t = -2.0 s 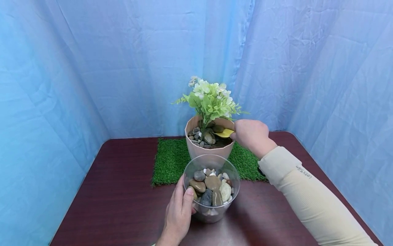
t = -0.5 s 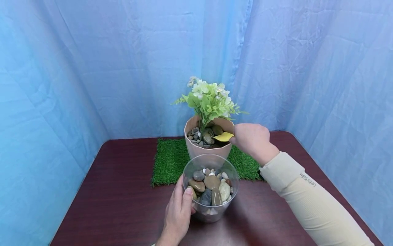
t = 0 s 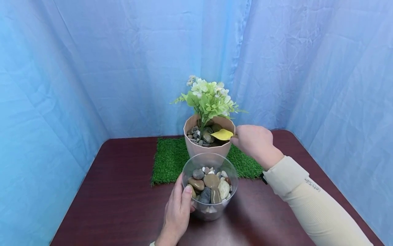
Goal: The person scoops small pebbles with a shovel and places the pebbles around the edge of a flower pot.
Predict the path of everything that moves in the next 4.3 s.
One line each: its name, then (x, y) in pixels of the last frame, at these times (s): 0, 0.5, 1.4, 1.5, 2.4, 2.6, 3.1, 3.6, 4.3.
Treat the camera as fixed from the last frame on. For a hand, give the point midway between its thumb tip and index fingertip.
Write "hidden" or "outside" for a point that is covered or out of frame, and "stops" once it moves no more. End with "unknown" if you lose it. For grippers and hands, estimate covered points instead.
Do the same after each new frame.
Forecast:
small yellow shovel with wooden handle: (226, 135) (225, 136) (224, 159) (222, 163) (228, 166) (228, 168) (227, 168) (226, 168) (228, 165)
right hand: (239, 141) (237, 143) (239, 167) (238, 171) (253, 167) (251, 167) (250, 166) (250, 167) (254, 166)

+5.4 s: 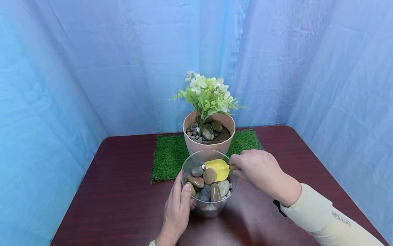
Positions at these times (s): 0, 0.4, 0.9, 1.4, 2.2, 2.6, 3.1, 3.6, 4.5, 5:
small yellow shovel with wooden handle: (222, 169) (221, 169) (220, 171) (220, 171) (220, 171) (220, 171) (213, 171) stops
flat tan-brown pebble: (209, 176) (209, 176) (209, 176) (209, 176) (209, 176) (201, 177) (196, 173) (195, 171) (193, 171) (193, 167)
right hand: (237, 169) (234, 170) (232, 171) (232, 172) (234, 173) (234, 174) (227, 173) (224, 173) stops

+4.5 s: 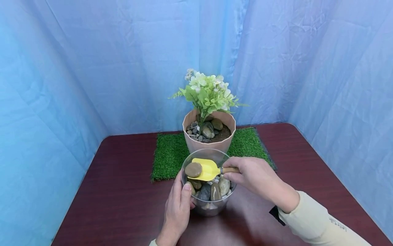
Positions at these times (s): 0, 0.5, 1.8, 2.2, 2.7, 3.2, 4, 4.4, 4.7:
small yellow shovel with wooden handle: (211, 170) (212, 168) (216, 145) (217, 140) (218, 134) (219, 130) (221, 128) stops
flat tan-brown pebble: (193, 169) (193, 165) (201, 136) (203, 131) (206, 124) (208, 122) (211, 120) (214, 122) (215, 122)
right hand: (224, 174) (224, 172) (228, 152) (227, 147) (227, 140) (226, 135) (228, 132) stops

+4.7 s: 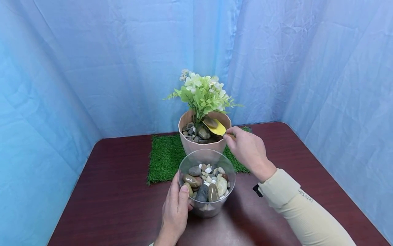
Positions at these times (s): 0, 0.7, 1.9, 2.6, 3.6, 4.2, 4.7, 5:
small yellow shovel with wooden handle: (220, 129) (223, 130) (221, 131) (221, 126) (223, 124) (229, 124) (225, 147) (225, 158)
flat tan-brown pebble: (211, 123) (214, 125) (210, 124) (215, 133) stops
right hand: (226, 134) (230, 134) (231, 137) (231, 131) (232, 129) (241, 130) (241, 153) (240, 161)

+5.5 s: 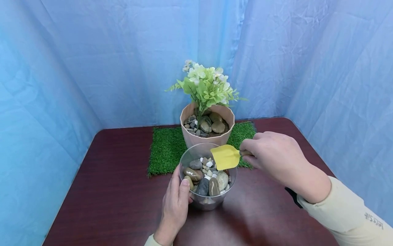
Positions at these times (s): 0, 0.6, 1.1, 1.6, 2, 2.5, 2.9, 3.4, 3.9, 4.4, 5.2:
small yellow shovel with wooden handle: (230, 156) (228, 156) (226, 160) (225, 165) (226, 168) (226, 170) (225, 170) (222, 170) (213, 171) (208, 169) (207, 162)
large cream-white pebble: (222, 180) (222, 180) (222, 180) (220, 183) (217, 183) (215, 182) (211, 181) (205, 179) (195, 181) (190, 175) (188, 166)
right hand: (250, 155) (254, 150) (244, 151) (245, 150) (245, 154) (239, 162) (238, 163) (235, 163) (227, 164) (222, 163) (222, 158)

